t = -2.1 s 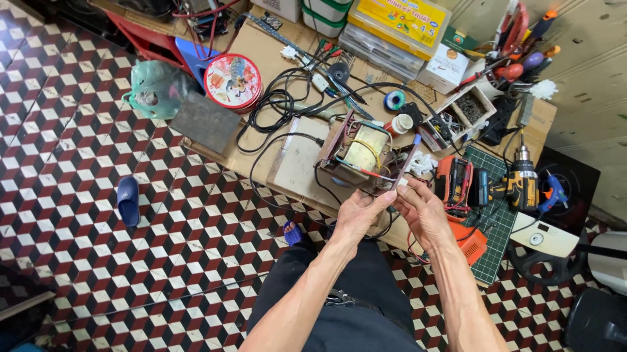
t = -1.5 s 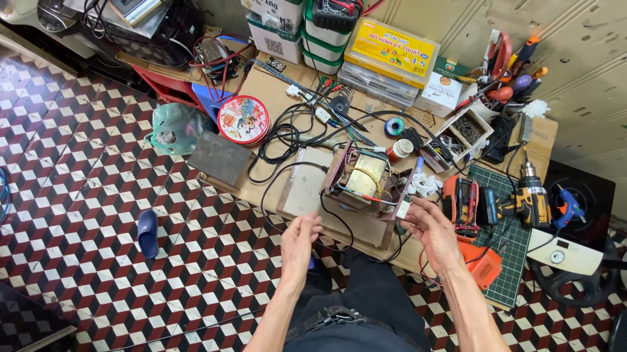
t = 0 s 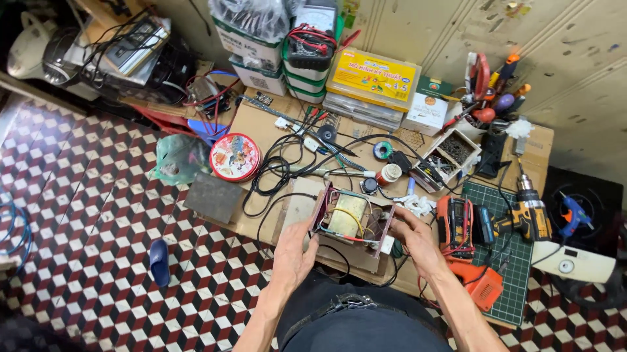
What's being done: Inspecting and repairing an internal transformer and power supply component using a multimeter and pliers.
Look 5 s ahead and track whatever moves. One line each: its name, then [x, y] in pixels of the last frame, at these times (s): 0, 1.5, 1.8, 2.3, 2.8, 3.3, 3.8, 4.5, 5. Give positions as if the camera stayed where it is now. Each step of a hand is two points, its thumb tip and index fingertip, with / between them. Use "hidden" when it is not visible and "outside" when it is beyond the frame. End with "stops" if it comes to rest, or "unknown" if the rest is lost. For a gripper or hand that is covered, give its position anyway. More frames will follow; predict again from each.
cream transformer power supply unit: [351, 219] [340, 217] [343, 222] [346, 228] [342, 225] [343, 242] [354, 235] stops
left hand: [316, 239]/[315, 217] [304, 219]/[303, 226] [303, 238]/[305, 246] [309, 237]/[313, 240] [306, 234]/[315, 234] [317, 257]/[327, 249] [339, 258]/[347, 252] [331, 246]/[337, 241] [300, 261]/[299, 256]
right hand: [394, 221]/[387, 208] [411, 219]/[386, 220] [395, 229]/[387, 222] [388, 240]/[387, 239] [376, 240]/[374, 240] [378, 238]/[376, 235] [385, 216]/[381, 215] [386, 220]/[383, 221] [405, 225]/[402, 213]

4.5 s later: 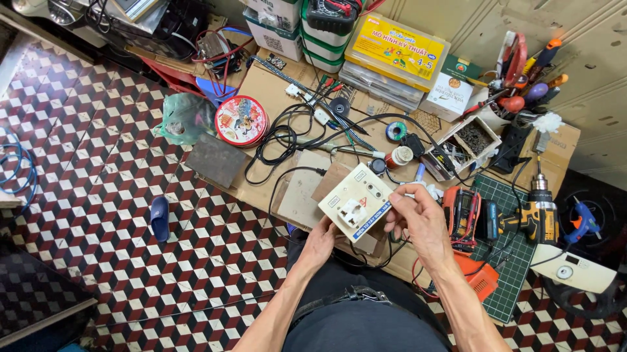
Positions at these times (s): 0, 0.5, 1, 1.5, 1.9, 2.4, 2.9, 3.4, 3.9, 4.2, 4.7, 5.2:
cream transformer power supply unit: [358, 203] [359, 205] [368, 215] [367, 216] [365, 216] [365, 218] [364, 218] [360, 212] [364, 207] stops
orange digital multimeter: [461, 218] [461, 218] [461, 218] [461, 218] [461, 218] [461, 218] [461, 218] [461, 218] [461, 218] [461, 218] [473, 212] [468, 219]
red multimeter probe: [474, 214] [474, 214] [474, 214] [474, 214] [474, 214] [474, 214] [474, 214] [474, 214] [474, 214] [474, 214] [474, 214] [452, 260]
left hand: [335, 219]/[341, 214] [303, 231]/[303, 226] [367, 243]/[353, 217] [364, 246]/[348, 218] [364, 247]/[347, 220] [363, 247]/[347, 222] [362, 245]/[348, 219] [357, 240]/[347, 211] [315, 197]/[313, 187] [289, 211]/[296, 215] [340, 284]/[329, 270] [419, 288]/[418, 281]
right hand: [396, 197]/[392, 198] [415, 204]/[413, 191] [449, 251]/[445, 243] [425, 242]/[421, 233] [421, 242]/[417, 233] [423, 240]/[419, 231] [428, 243]/[420, 245] [410, 267]/[423, 247] [474, 267]/[457, 278] [474, 252]/[486, 244] [460, 211]/[475, 204] [438, 267]/[436, 263]

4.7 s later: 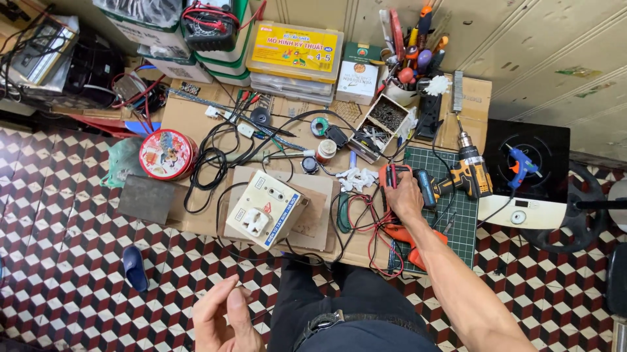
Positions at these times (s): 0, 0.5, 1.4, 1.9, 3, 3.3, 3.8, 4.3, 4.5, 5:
red multimeter probe: [394, 177] [367, 237] [339, 227] [361, 224] [228, 276] [189, 306] [181, 289] [204, 326] [193, 318] [181, 241]
black multimeter probe: hidden [361, 236] [320, 238] [340, 234] [207, 293] [175, 319] [177, 299] [204, 334] [199, 323] [192, 244]
left hand: [235, 294]/[224, 283] [334, 274]/[332, 268] [332, 257]/[332, 247] [349, 255]/[352, 248] [226, 317]/[239, 295] [190, 340]/[209, 319] [185, 315]/[200, 311] [215, 331]/[220, 348] [214, 317]/[223, 338] [197, 243]/[201, 236]
right hand: [387, 186]/[401, 176] [363, 247]/[363, 243] [427, 211]/[422, 206] [384, 242]/[376, 219] [380, 215]/[378, 214] [367, 214]/[376, 216] [369, 215]/[371, 218] [387, 227]/[387, 225] [365, 235]/[366, 216] [276, 300]/[279, 293]

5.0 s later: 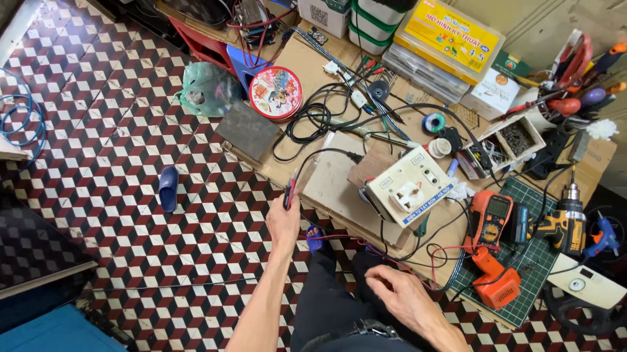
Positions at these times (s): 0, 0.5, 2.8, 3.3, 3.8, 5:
red multimeter probe: [292, 189] [347, 153] hidden hidden [425, 289] [547, 288]
black multimeter probe: [287, 195] [347, 159] hidden hidden [407, 291] [417, 264]
black power plug with cord: [354, 156] [353, 160] [579, 149] [572, 154] [551, 159] [585, 157]
left hand: [294, 196]/[295, 190] [345, 163]/[346, 150] unknown
right hand: [371, 282]/[370, 277] [385, 311]/[384, 310] [570, 155]/[568, 149] [562, 159]/[558, 153] [545, 162]/[544, 157] [512, 272]/[541, 259]

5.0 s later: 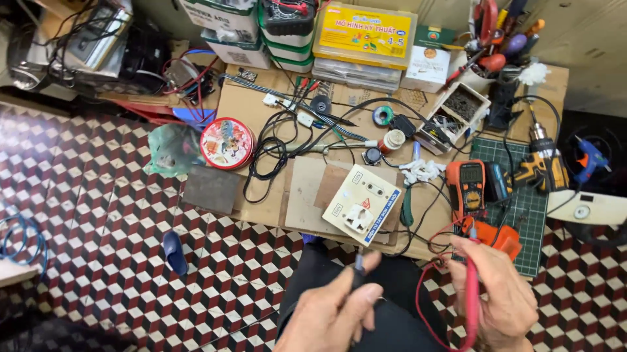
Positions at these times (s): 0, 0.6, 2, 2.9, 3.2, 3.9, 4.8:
orange digital multimeter: [467, 190] [467, 190] [467, 190] [467, 190] [466, 179] [450, 179] [450, 179]
red multimeter probe: [472, 269] [381, 283] [369, 273] [504, 233] [472, 212] [497, 250] [392, 245]
black multimeter probe: [358, 278] [277, 228] [287, 226] [298, 245] [312, 251] [288, 235] [291, 192]
left hand: [377, 296]/[379, 263] [276, 239]/[278, 224] [303, 229]/[304, 209] [315, 238]/[313, 222] [317, 262]/[316, 252] [301, 233]/[296, 218] [294, 191]/[297, 181]
right hand: [442, 259]/[458, 243] [372, 268]/[377, 258] [356, 262]/[369, 249] [493, 229]/[500, 225] [477, 207]/[486, 203] [484, 236]/[493, 225] [379, 236]/[386, 224]

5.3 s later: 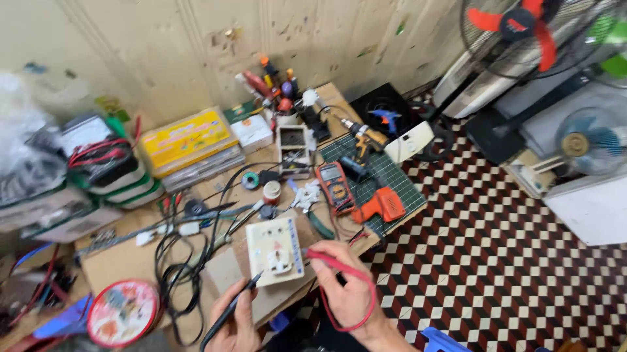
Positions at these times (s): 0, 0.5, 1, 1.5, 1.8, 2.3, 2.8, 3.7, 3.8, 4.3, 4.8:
red multimeter probe: [331, 261] [333, 270] [328, 278] [321, 280] [318, 290] [319, 294] [318, 295] [314, 294] [314, 294] stops
black multimeter probe: [235, 301] [248, 315] [248, 315] [250, 316] [253, 316] [257, 316] [264, 305] [265, 298] [264, 297] [273, 299] [269, 291]
left hand: [247, 294]/[242, 284] [260, 303]/[260, 296] [259, 302]/[259, 296] [264, 303]/[262, 296] [267, 304]/[264, 297] [271, 303]/[266, 295] [279, 295]/[271, 286] [278, 288]/[272, 281] [278, 287]/[271, 281] [283, 291]/[277, 281] [280, 284]/[276, 276]
right hand: [318, 264]/[317, 250] [316, 274]/[314, 268] [309, 283]/[308, 274] [304, 285]/[302, 275] [302, 290]/[299, 279] [302, 292]/[299, 279] [302, 293]/[297, 280] [300, 294]/[297, 278] stops

